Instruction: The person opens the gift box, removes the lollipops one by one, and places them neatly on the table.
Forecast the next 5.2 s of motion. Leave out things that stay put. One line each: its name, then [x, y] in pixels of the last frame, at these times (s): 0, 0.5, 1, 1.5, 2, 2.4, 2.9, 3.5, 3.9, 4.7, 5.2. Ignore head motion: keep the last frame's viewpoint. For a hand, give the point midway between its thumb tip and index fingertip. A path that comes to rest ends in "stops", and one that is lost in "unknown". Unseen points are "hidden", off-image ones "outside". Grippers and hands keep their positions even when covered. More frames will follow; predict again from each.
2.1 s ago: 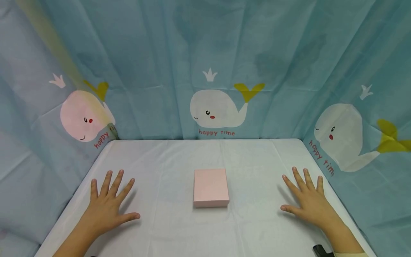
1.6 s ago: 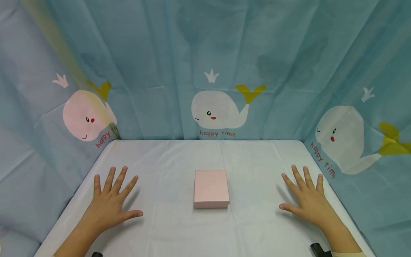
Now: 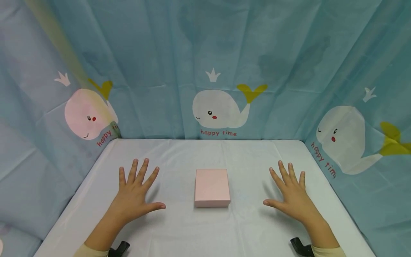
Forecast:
right hand: [265, 188] [255, 186] [245, 189] [233, 191] [227, 193] [225, 193] [222, 194] stops

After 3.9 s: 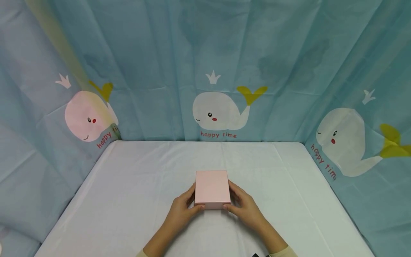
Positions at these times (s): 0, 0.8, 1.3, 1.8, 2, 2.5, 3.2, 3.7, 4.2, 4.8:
pink gift box lid: [213, 186] [212, 186] [213, 185] [213, 183] [214, 182] [210, 180] [209, 175] [209, 175] [208, 175] [190, 172]
left hand: [196, 195] [195, 195] [195, 194] [195, 193] [195, 194] [190, 191] [191, 190] [190, 190] [186, 187] [168, 186]
right hand: [221, 195] [222, 194] [222, 193] [224, 191] [225, 188] [225, 188] [226, 187] [225, 188] [222, 188] [203, 184]

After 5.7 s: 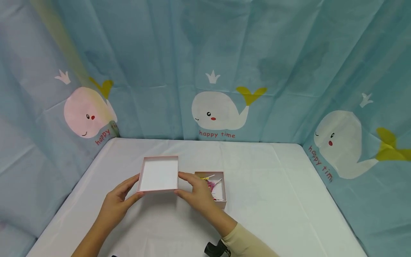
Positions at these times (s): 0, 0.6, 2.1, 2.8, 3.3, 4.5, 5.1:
pink gift box lid: [159, 174] [149, 179] [148, 186] stops
left hand: [136, 186] [127, 189] [127, 195] [126, 192] [137, 188] [181, 189] [191, 191]
right hand: [170, 183] [157, 187] [154, 195] [153, 193] [160, 184] [192, 172] [196, 175]

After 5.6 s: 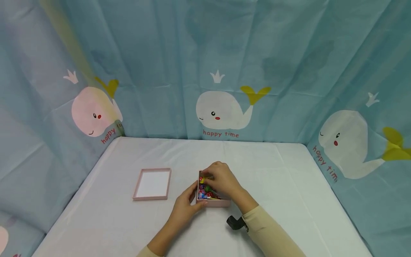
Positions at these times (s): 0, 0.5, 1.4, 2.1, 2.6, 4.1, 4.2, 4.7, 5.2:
yellow lollipop: [202, 181] [203, 180] [213, 173] [237, 167] [238, 173] hidden hidden hidden [239, 174]
right hand: [198, 178] [197, 181] [207, 175] [231, 167] [234, 174] [229, 167] [226, 168] [207, 178] [199, 190]

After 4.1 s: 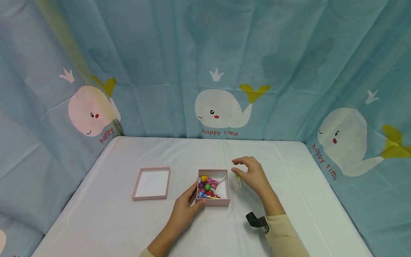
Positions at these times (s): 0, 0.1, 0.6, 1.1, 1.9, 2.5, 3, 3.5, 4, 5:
blue lollipop: [202, 194] [202, 194] [202, 194] [202, 194] [202, 194] [200, 194] [200, 194] [202, 189] [210, 180] [242, 165]
right hand: [228, 167] [225, 168] [206, 178] [198, 189] [196, 195] [195, 197] [195, 197] [196, 190] [204, 181] [237, 165]

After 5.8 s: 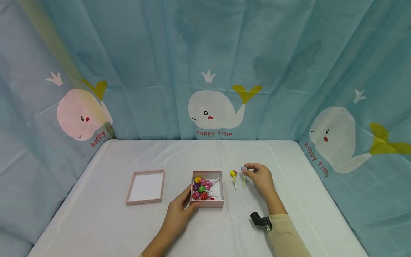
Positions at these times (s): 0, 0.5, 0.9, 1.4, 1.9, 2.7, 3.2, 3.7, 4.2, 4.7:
right hand: [240, 169] [239, 172] [239, 172] [240, 170] [235, 167] [212, 170] [199, 182] [195, 188] stops

